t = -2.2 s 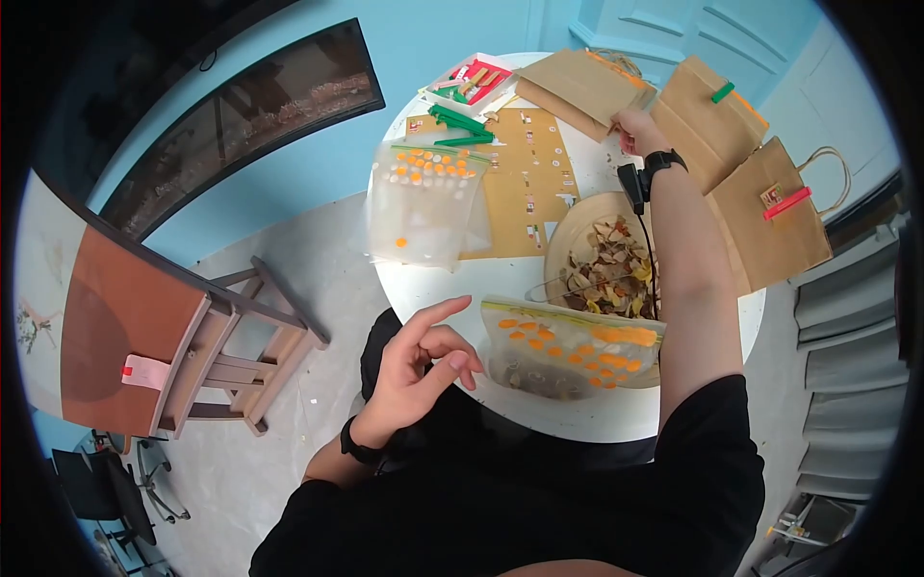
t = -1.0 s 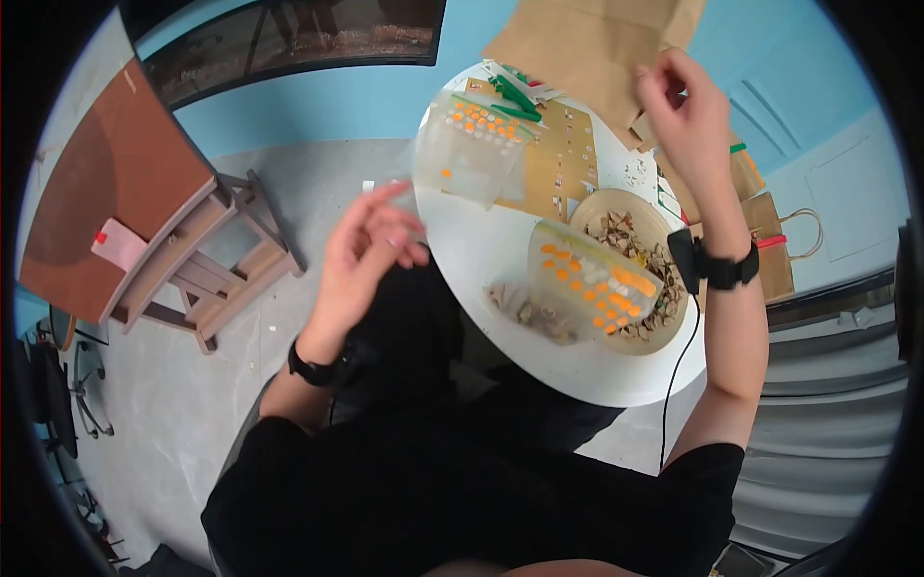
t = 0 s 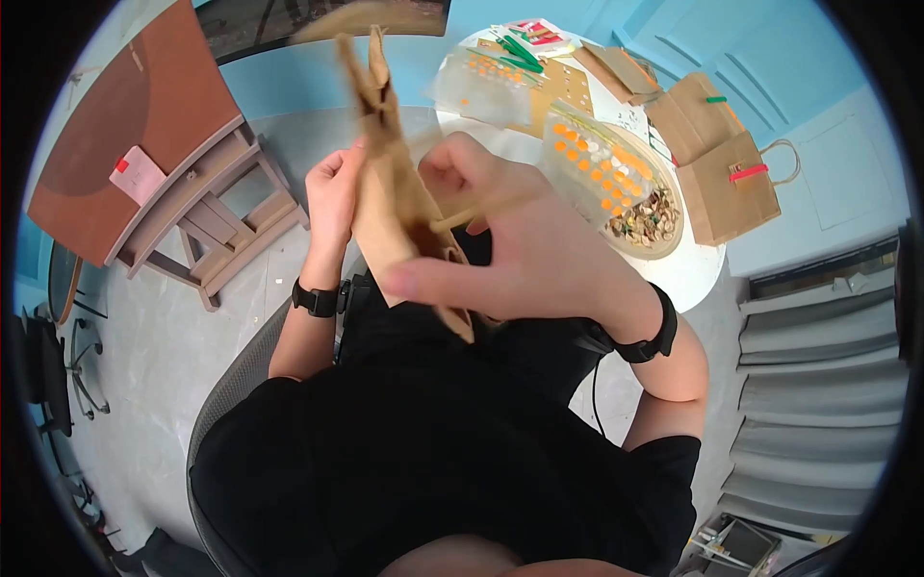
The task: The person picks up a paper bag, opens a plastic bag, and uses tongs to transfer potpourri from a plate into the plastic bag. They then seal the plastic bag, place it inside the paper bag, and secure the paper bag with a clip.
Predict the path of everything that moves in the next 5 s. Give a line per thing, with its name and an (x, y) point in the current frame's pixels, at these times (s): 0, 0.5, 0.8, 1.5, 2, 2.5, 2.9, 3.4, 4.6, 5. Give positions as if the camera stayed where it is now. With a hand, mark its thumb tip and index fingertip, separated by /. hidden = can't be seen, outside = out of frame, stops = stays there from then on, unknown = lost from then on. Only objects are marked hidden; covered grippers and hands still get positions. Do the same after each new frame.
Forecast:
brown paper bag with handles: (401, 202) (475, 209) (476, 194) (453, 157) (459, 173) (445, 186) (477, 228) (469, 202) (538, 221) (530, 231)
orange-dotted zip bag full of potpourri: (595, 166) (595, 166) (595, 166) (595, 166) (565, 189) (583, 159) (521, 158) (474, 182) (549, 186) hidden
left hand: (359, 143)/(372, 167) (425, 161)/(423, 145) (463, 205)/(450, 157) (359, 139)/(390, 104) (392, 147)/(426, 120) (399, 160)/(423, 138) (423, 141)/(430, 156) (414, 125)/(419, 146) (465, 192)/(466, 158) (481, 167)/(486, 167)
right hand: (405, 268)/(426, 195) (526, 233)/(524, 240) (499, 236)/(514, 234) (520, 199)/(535, 195) (581, 218)/(585, 149) (612, 161)/(605, 157) (570, 183)/(578, 162) (569, 219)/(583, 182) (630, 200)/(606, 189) (585, 218)/(574, 213)

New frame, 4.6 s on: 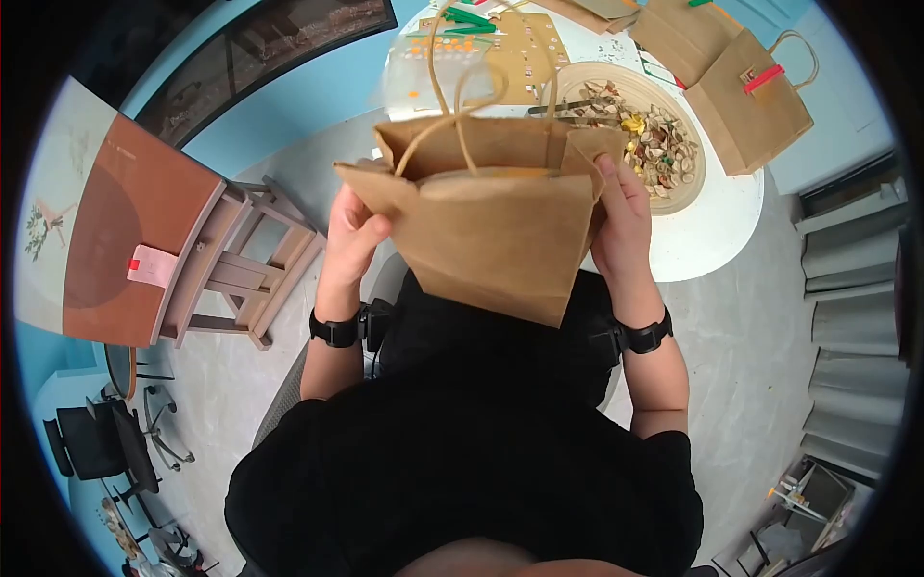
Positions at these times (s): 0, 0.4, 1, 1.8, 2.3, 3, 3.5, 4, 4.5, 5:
brown paper bag with handles: (484, 224) (486, 236) (471, 262) (462, 243) (439, 227) (452, 245) (463, 266) (454, 256) (445, 261) outside
green sealing clip: (469, 20) (469, 20) (469, 20) (464, 17) outside (464, 182) (475, 245) (473, 233) (473, 217) (615, 60)
left hand: (384, 222)/(392, 174) (404, 182)/(416, 176) (404, 207)/(425, 197) (391, 201)/(395, 191) (377, 182)/(381, 179) (393, 199)/(399, 193) (426, 222)/(430, 216) (413, 217)/(415, 208) (389, 212)/(390, 203) (315, 166)/(344, 162)
right hand: (599, 160)/(567, 154) (551, 197)/(541, 192) (530, 228)/(518, 217) (489, 32)/(486, 25) outside (500, 199)/(497, 179) (497, 238)/(496, 214) (477, 234)/(484, 182) (473, 228)/(498, 207) unknown

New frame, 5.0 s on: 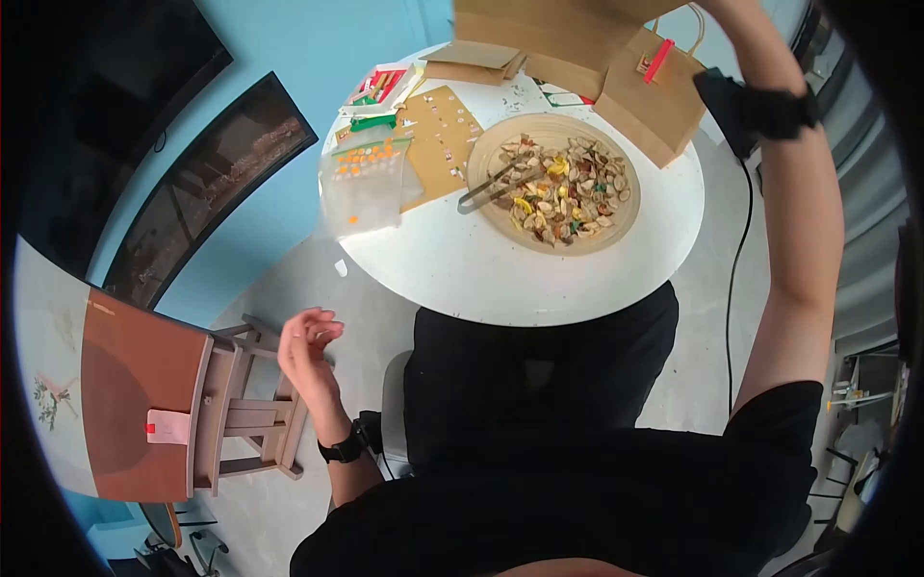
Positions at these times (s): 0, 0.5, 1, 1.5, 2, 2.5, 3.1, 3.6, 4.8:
brown paper bag with handles: (549, 23) (554, 63) (550, 53) (555, 68) stops
green sealing clip: (517, 125) (554, 26) (550, 18) (546, 35) stops
clear zip bag with orange dots: (364, 185) (364, 185) (364, 185) (364, 185) (364, 185) (364, 185) (364, 185) (363, 181) (445, 366)
left hand: (293, 324)/(316, 310) (327, 293)/(345, 287) (330, 296)/(348, 292) (354, 295)/(371, 294) (358, 307)/(373, 306) (355, 307)/(370, 306) (360, 243)/(364, 241) (380, 221)/(374, 221) (440, 392)/(446, 393)
right hand: outside (557, 26)/(561, 22) (552, 19)/(554, 5) (677, 130)/(717, 126) (680, 132)/(692, 135) (682, 129)/(697, 131) (669, 183)/(668, 175) (665, 198)/(659, 192) (472, 432)/(466, 419)

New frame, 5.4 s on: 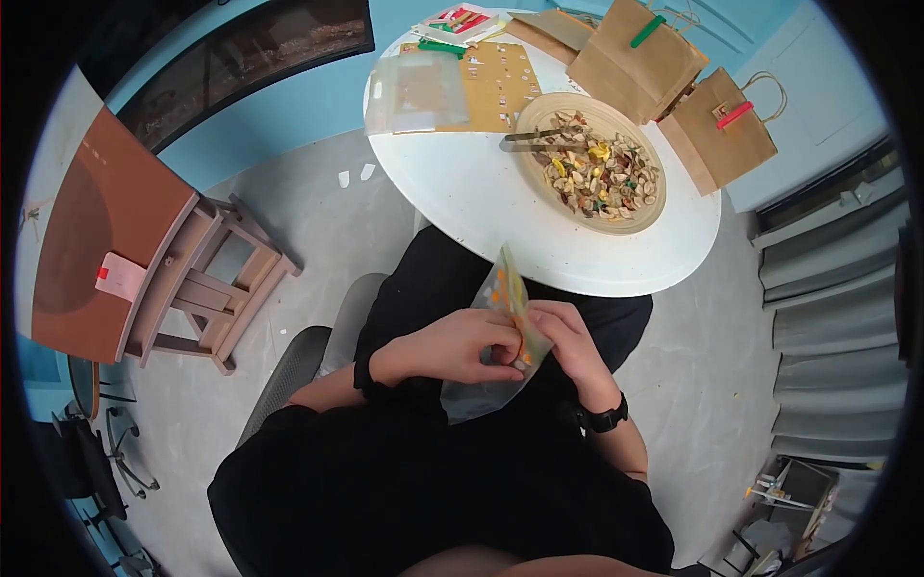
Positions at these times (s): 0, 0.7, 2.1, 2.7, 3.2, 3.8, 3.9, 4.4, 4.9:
clear zip bag with orange dots: (498, 332) (543, 341) (676, 339) (709, 244) (704, 212) (689, 218) (687, 212) (681, 205) (694, 211)
metal tongs: (540, 140) (540, 140) (540, 140) (555, 140) (602, 128) (596, 155) (596, 155) (625, 145) (619, 157)
left hand: (516, 376)/(496, 359) (564, 362)/(547, 392) (593, 335)/(630, 299) (538, 151)/(528, 131) (594, 127)/(584, 115) (597, 155)/(587, 143) (594, 156)/(585, 143) (622, 148)/(612, 140) (616, 158)/(602, 147)
right hand: (530, 306)/(520, 334) (548, 359)/(551, 375) (716, 376)/(715, 357) (739, 230)/(740, 221) (730, 199)/(728, 199) (712, 198)/(710, 197) (711, 193)/(708, 193) (705, 184)/(699, 182) (721, 194)/(718, 193)

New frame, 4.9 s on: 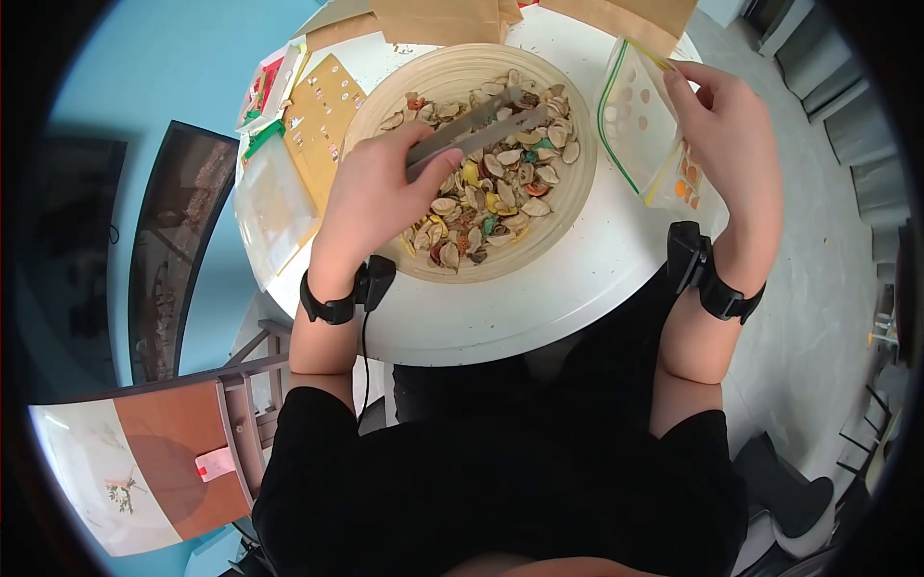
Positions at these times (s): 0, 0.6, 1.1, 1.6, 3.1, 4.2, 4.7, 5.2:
clear zip bag with orange dots: (650, 127) (635, 129) (611, 135) (636, 125) (633, 119) (617, 121) (630, 114) (639, 114)
metal tongs: (476, 130) (473, 149) (482, 144) (448, 154) (402, 118) (437, 117) (414, 95) (368, 150)
left hand: (453, 157)/(430, 152) (456, 172)/(436, 168) (456, 178)/(434, 173) (435, 178)/(413, 175) (391, 143)/(370, 150) (423, 157)/(404, 153) (397, 131)/(383, 135) (357, 170)/(344, 175)
right hand: (676, 79)/(672, 72) (659, 84)/(653, 78) (627, 83)/(621, 79) (654, 70)/(657, 67) (645, 63)/(647, 63) (619, 60)/(627, 55) (637, 57)/(644, 54) (647, 48)/(653, 49)

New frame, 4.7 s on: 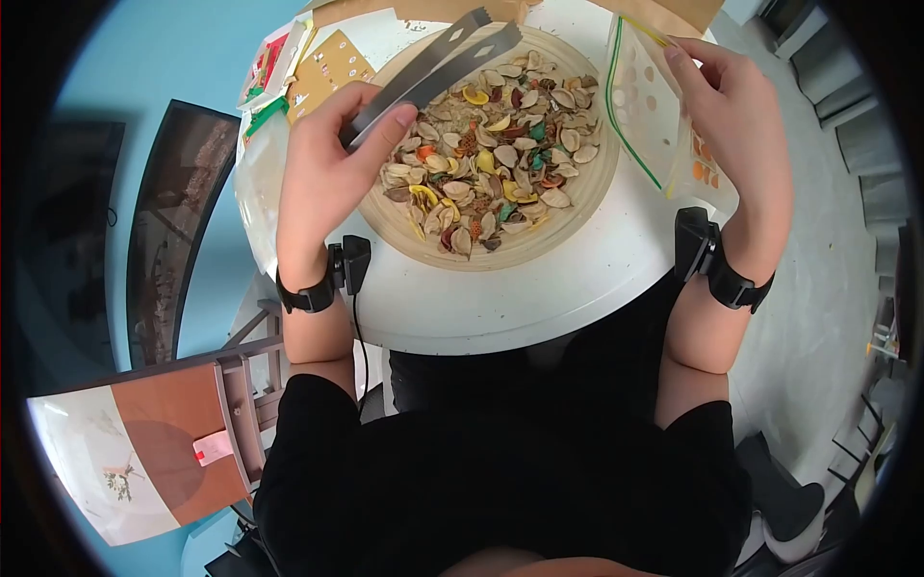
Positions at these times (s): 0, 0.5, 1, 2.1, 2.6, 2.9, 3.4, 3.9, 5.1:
clear zip bag with orange dots: (657, 108) (667, 109) (638, 94) (597, 109) (604, 101) (620, 101) (601, 104) (603, 104) (611, 107)
metal tongs: (433, 72) (386, 123) (349, 141) (399, 136) (443, 140) (465, 177) (436, 176) (465, 148) (490, 112)
left hand: (411, 111)/(395, 114) (366, 151)/(351, 155) (334, 167)/(323, 174) (387, 159)/(371, 165) (422, 175)/(400, 169) (441, 210)/(417, 191) (416, 202)/(402, 194) (445, 185)/(418, 172) (457, 159)/(433, 151)
right hand: (670, 50)/(674, 48) (683, 43)/(685, 44) (642, 35)/(646, 39) (596, 42)/(607, 46) (607, 38)/(616, 40) (625, 35)/(631, 38) (605, 42)/(619, 41) (619, 40)/(629, 40) (638, 40)/(632, 54)

